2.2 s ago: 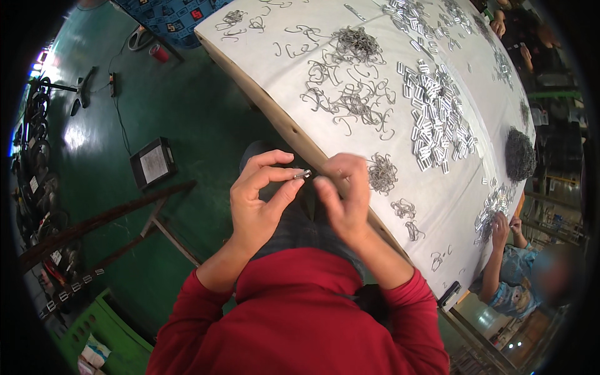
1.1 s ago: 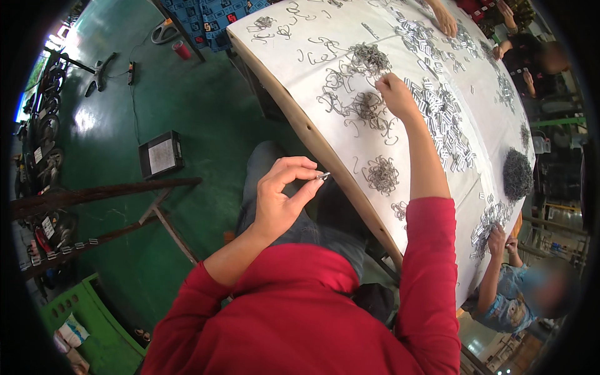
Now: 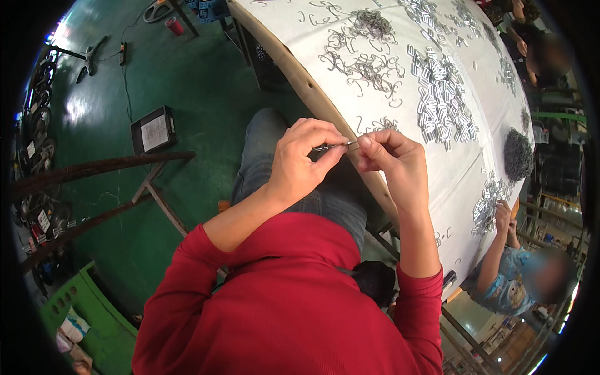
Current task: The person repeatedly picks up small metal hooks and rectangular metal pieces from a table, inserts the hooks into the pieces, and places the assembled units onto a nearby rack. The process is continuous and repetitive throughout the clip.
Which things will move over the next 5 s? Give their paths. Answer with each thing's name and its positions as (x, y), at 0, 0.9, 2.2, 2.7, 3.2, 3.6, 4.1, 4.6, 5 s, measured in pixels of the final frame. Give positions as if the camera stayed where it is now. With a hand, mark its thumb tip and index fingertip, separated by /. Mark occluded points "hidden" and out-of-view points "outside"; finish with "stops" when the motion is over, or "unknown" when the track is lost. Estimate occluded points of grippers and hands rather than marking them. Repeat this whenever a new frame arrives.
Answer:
chain of metal buckles and hooks: (341, 144) (362, 156) (339, 134) (333, 127) (336, 136) (348, 139) (362, 151) (367, 172) (362, 164)
rectangular metal buckle: hidden hidden (336, 136) (330, 133) (335, 136) (350, 138) hidden hidden hidden
curved metal hook: hidden hidden hidden (391, 67) (402, 79) (362, 135) (374, 153) hidden hidden
left hand: (339, 150)/(341, 141) (422, 114)/(422, 114) (325, 144)/(331, 133) (320, 139)/(324, 129) (326, 143)/(328, 135) (338, 148)/(339, 139) (349, 109)/(355, 102) (425, 128)/(424, 121) (419, 118)/(417, 110)
right hand: (362, 140)/(361, 142) (361, 183)/(355, 176) (382, 108)/(384, 105) (396, 66)/(397, 63) (406, 75)/(403, 78) (367, 142)/(362, 139) (369, 163)/(371, 158) (360, 190)/(365, 184) (360, 183)/(366, 175)

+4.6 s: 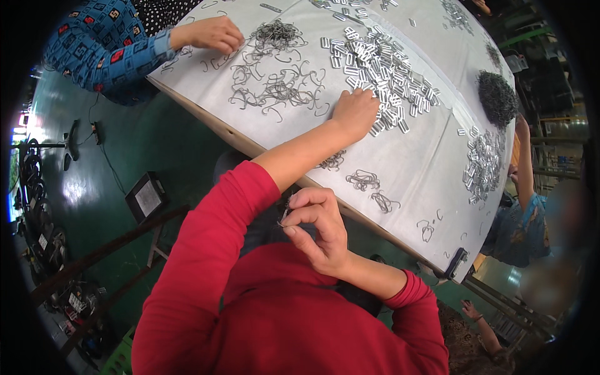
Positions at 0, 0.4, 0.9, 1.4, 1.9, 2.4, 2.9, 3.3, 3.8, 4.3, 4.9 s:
chain of metal buckles and hooks: (286, 210) (282, 203) (260, 188) (240, 171) (238, 172) (248, 164) (262, 177) (274, 193) (281, 200) (269, 190) (252, 176)
rectangular metal buckle: hidden (357, 113) (252, 177) (238, 171) (237, 172) (248, 164) (264, 176) hidden hidden hidden hidden
curved metal hook: hidden hidden hidden hidden (306, 75) (266, 149) (267, 168) hidden hidden hidden hidden
rectangular metal buckle: hidden hidden hidden hidden hidden hidden hidden hidden hidden (264, 178) (247, 180)
left hand: (373, 118)/(370, 111) (351, 116)/(347, 107) (245, 181)/(247, 173) (235, 177)/(232, 171) (236, 178)/(232, 171) (245, 171)/(243, 161) (260, 184)/(249, 173) (336, 121)/(337, 116) (368, 127)/(365, 124) (258, 186)/(259, 177) (244, 187)/(241, 179)
right hand: (285, 229)/(286, 223) (286, 221)/(287, 213) (263, 196)/(265, 190) (298, 109)/(298, 101) (313, 75)/(312, 71) (268, 143)/(270, 144) (266, 166)/(268, 164) (276, 215)/(279, 208) (277, 231)/(281, 224) (271, 200)/(276, 193) (259, 190)/(263, 178)

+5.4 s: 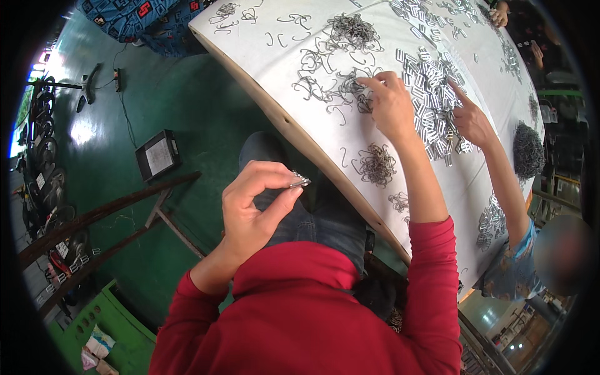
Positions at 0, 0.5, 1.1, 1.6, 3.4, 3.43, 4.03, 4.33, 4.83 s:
chain of metal buckles and hooks: (299, 181) (298, 167) (302, 178) (304, 181) (335, 217) (335, 218) (325, 210) (319, 186) (315, 169)
curved metal hook: hidden hidden hidden (379, 92) (327, 229) (327, 230) (325, 214) (322, 188) hidden
rectangular metal buckle: hidden hidden hidden hidden hidden hidden (338, 147) (323, 166) (313, 170)
left hand: (294, 190)/(292, 183) (290, 183)/(289, 175) (295, 184)/(294, 178) (295, 189)/(294, 184) (418, 144)/(420, 137) (419, 144)/(421, 136) (345, 135)/(350, 138) (316, 165)/(326, 151) (302, 175)/(304, 168)
right hand: (377, 93)/(363, 84) (391, 108)/(383, 102) (373, 110)/(377, 109) (375, 96)/(379, 93) (329, 238)/(333, 234) (329, 239)/(333, 235) (330, 217)/(333, 212) (325, 196)/(329, 190) (312, 183)/(319, 176)

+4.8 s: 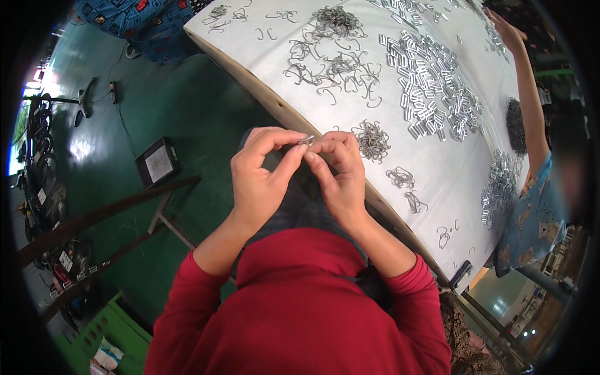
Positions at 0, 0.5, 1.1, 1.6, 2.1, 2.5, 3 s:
chain of metal buckles and hooks: (307, 142) (284, 148) (282, 139) (282, 142) (270, 139) (241, 150) (94, 200)
rectangular metal buckle: (306, 141) (283, 148) (279, 143) (281, 142) (278, 126) (267, 114) (61, 65)
curved metal hook: hidden hidden hidden (380, 84) (283, 111) (246, 105) hidden
left hand: (295, 147)/(297, 139) (275, 157)/(276, 146) (272, 152)/(271, 142) (276, 148)/(276, 138) (268, 131)/(269, 116) (255, 123)/(257, 102) unknown
right hand: (307, 157)/(313, 150) (381, 91)/(383, 91) (391, 84)/(389, 80) (377, 82)/(381, 86) (314, 100)/(304, 99) (274, 79)/(259, 82) unknown

